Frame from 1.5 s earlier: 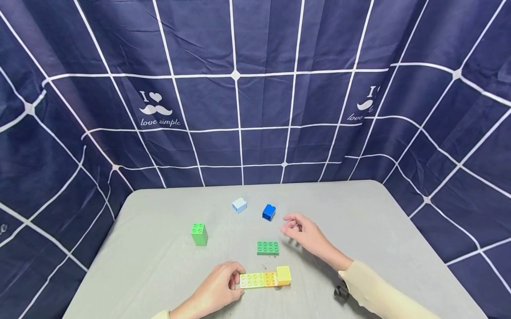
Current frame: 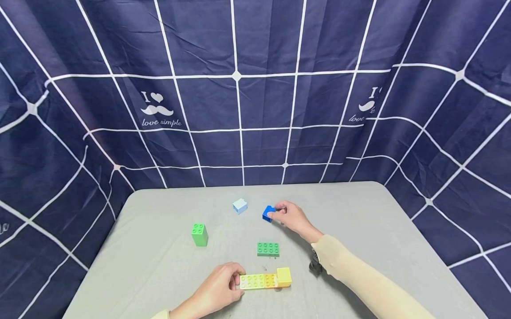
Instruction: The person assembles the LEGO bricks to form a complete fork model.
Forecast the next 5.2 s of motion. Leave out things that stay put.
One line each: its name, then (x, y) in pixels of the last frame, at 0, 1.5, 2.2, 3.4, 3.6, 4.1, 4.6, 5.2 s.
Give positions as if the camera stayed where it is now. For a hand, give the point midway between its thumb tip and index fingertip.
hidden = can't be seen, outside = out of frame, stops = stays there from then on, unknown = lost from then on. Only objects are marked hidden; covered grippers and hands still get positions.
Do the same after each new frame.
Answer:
dark blue square brick: (269, 214) (268, 219) (270, 220) (271, 225) (271, 227) (271, 232) (272, 242) (269, 253)
right hand: (280, 213) (278, 222) (280, 224) (280, 227) (281, 228) (280, 235) (282, 244) (278, 254)

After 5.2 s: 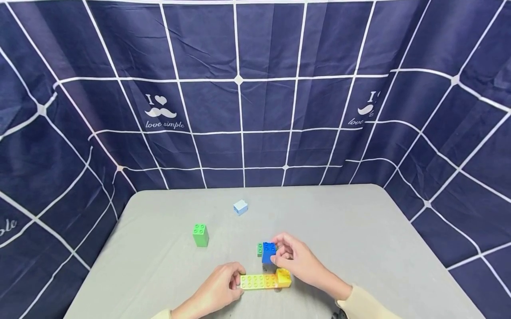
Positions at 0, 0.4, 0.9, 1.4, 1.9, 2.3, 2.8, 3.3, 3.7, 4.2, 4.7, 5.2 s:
dark blue square brick: (268, 253) (267, 261) (266, 271) (266, 276) stops
left hand: (251, 288) (251, 288) (251, 289) (251, 289) (250, 289) (250, 289) (250, 289) (251, 276) (245, 250) (244, 237) (245, 216) (244, 211)
right hand: (278, 254) (277, 262) (275, 273) (275, 279) (274, 284) (275, 283) (273, 283) stops

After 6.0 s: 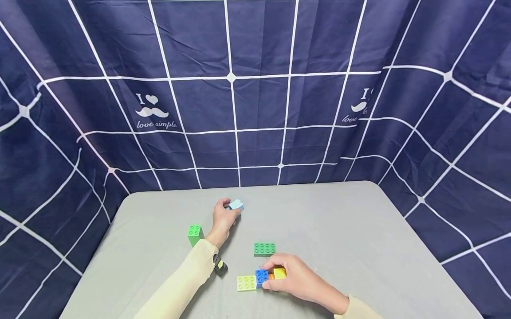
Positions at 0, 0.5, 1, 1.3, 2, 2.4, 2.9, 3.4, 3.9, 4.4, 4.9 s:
light blue square brick: (236, 206) (237, 206) (240, 206) (240, 208) (241, 214) (241, 220) (240, 224) (242, 233) (236, 245) (238, 261) (238, 275)
left hand: (242, 207) (244, 208) (245, 209) (246, 211) (247, 216) (247, 224) (246, 226) (246, 235) (241, 247) (243, 263) (245, 281)

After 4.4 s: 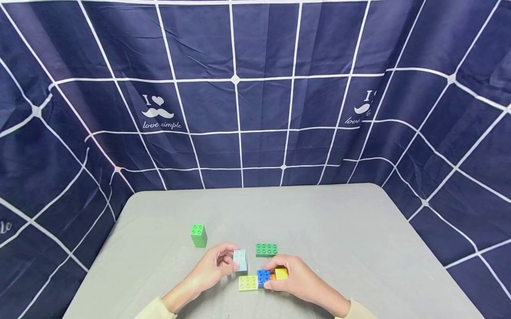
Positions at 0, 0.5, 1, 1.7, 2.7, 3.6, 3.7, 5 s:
dark blue square brick: (263, 278) (263, 277) (264, 278) (263, 278) (263, 278) (264, 278) (263, 278) (268, 261)
light blue square brick: (240, 260) (240, 274) (242, 279) (244, 279) (245, 280) (245, 279) (244, 279) (249, 259)
long lime and orange plate with yellow brick: (263, 283) (263, 282) (264, 282) (263, 283) (263, 282) (264, 283) (263, 283) (268, 265)
left hand: (245, 262) (247, 281) (249, 285) (251, 288) (252, 288) (252, 289) (253, 288) (259, 268)
right hand: (270, 281) (270, 281) (271, 281) (271, 283) (286, 286) (285, 287) (286, 287) (289, 270)

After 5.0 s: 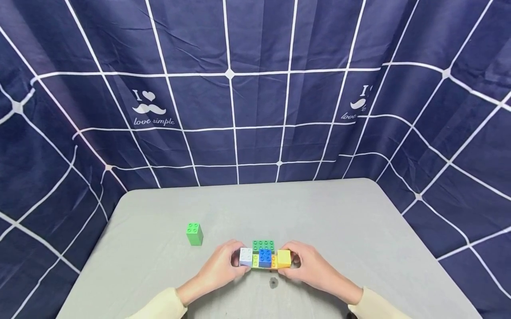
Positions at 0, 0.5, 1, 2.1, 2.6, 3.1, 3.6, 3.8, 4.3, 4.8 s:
dark blue square brick: (265, 258) (265, 250) (265, 242) stops
light blue square brick: (246, 257) (246, 249) (246, 242) stops
long lime and orange plate with yellow brick: (265, 262) (265, 254) (265, 246) stops
left hand: (256, 265) (256, 258) (256, 250) stops
right hand: (286, 267) (285, 258) (285, 249) (284, 248) (284, 249) (284, 249) (285, 249) (285, 250) (283, 249) (270, 243)

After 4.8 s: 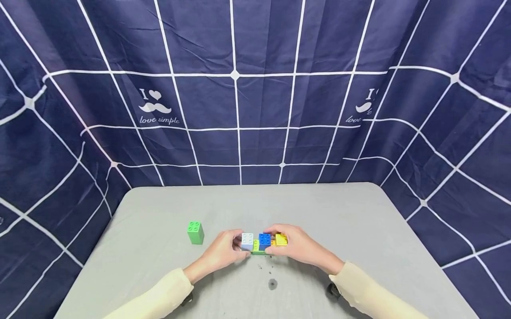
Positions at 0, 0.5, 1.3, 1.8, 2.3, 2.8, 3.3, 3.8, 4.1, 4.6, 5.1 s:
tall green brick: (196, 233) (196, 233) (196, 233) (196, 233) (196, 233) (197, 233) (197, 233) (201, 235) (205, 239) (216, 249) (230, 259)
left hand: (256, 251) (253, 247) (226, 256) (201, 252) (196, 239) (204, 236) (203, 237) (205, 239) (209, 244) (220, 252) (235, 264)

